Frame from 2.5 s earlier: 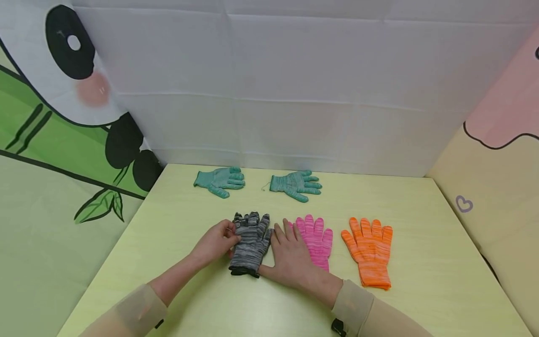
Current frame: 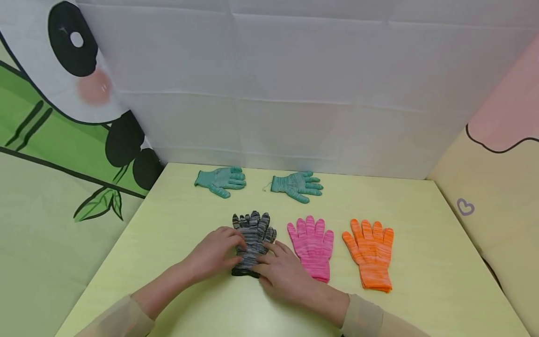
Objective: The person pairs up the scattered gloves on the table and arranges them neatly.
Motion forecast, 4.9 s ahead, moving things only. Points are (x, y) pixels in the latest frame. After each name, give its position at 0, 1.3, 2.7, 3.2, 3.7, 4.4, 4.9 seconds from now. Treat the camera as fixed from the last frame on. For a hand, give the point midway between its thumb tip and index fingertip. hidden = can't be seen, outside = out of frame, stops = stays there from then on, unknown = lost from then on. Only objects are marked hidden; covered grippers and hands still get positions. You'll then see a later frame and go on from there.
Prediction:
right hand: (249, 270) (267, 230) (272, 235) (261, 215) stops

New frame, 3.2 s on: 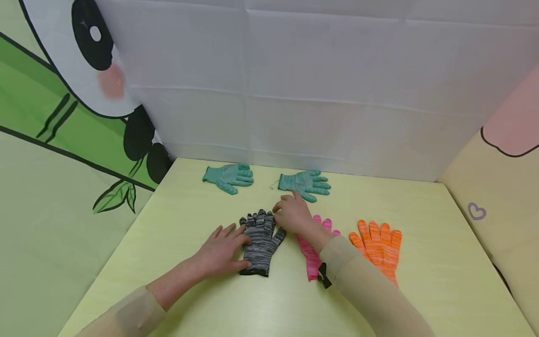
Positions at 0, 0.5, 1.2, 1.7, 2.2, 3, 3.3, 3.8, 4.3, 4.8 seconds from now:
right hand: (268, 212) (271, 214) (270, 212) (271, 213) (259, 206) (256, 206) (257, 207) (262, 209) (246, 210) (251, 206)

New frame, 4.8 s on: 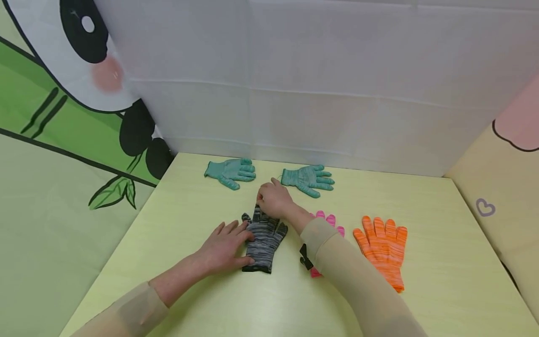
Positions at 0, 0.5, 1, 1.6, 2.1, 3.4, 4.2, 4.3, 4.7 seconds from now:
left hand: (246, 250) (246, 249) (245, 250) (246, 258) (246, 258) (247, 245) (241, 217) (239, 214) (237, 208)
right hand: (252, 202) (252, 202) (249, 215) (239, 212) (240, 209) (286, 236) (330, 217) (333, 216) (348, 209)

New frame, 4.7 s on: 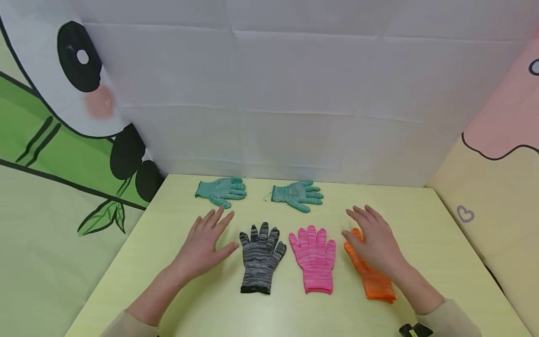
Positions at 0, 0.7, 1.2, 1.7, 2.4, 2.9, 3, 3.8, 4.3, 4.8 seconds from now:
teal knit glove: (296, 195) (296, 195) (296, 195) (296, 194) (297, 195) (300, 194) (302, 195) (305, 199) (316, 193) (323, 187)
left hand: (229, 227) (242, 222) (252, 210) (254, 211) (255, 211) (256, 210) (258, 210) (257, 213) stops
right hand: (337, 222) (312, 208) (295, 204) (288, 205) (297, 206) (290, 205) (297, 206) (310, 206) (315, 188) (325, 179)

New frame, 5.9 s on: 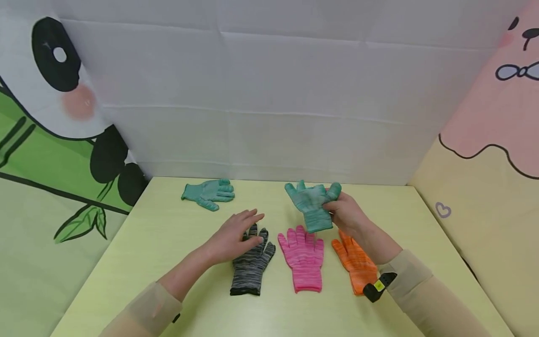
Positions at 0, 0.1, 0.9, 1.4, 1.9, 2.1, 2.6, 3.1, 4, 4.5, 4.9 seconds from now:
teal knit glove: (313, 203) (315, 203) (315, 201) (311, 206) (322, 201) (321, 194) (316, 206) (317, 208) (311, 206) stops
right hand: (312, 201) (313, 200) (313, 202) (311, 201) (318, 188) (318, 179) (315, 192) (323, 195) (306, 208) (306, 210) (300, 215)

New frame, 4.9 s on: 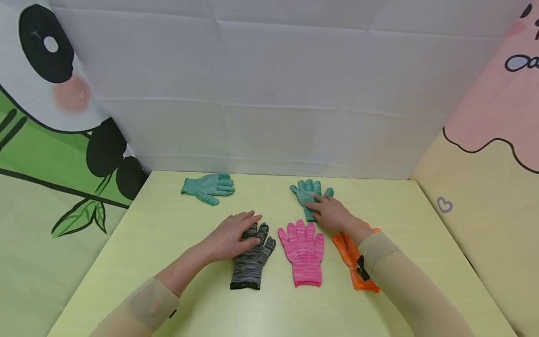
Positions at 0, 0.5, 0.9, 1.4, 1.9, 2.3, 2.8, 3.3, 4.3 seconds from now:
teal knit glove: (208, 187) (208, 187) (208, 187) (208, 187) (208, 187) (208, 187) (210, 186) (210, 187) (204, 201)
left hand: (252, 227) (243, 225) (229, 214) (203, 194) (190, 192) (181, 191) (186, 195) (188, 199) (194, 206)
right hand: (301, 209) (314, 205) (314, 206) (314, 205) (318, 206) unknown

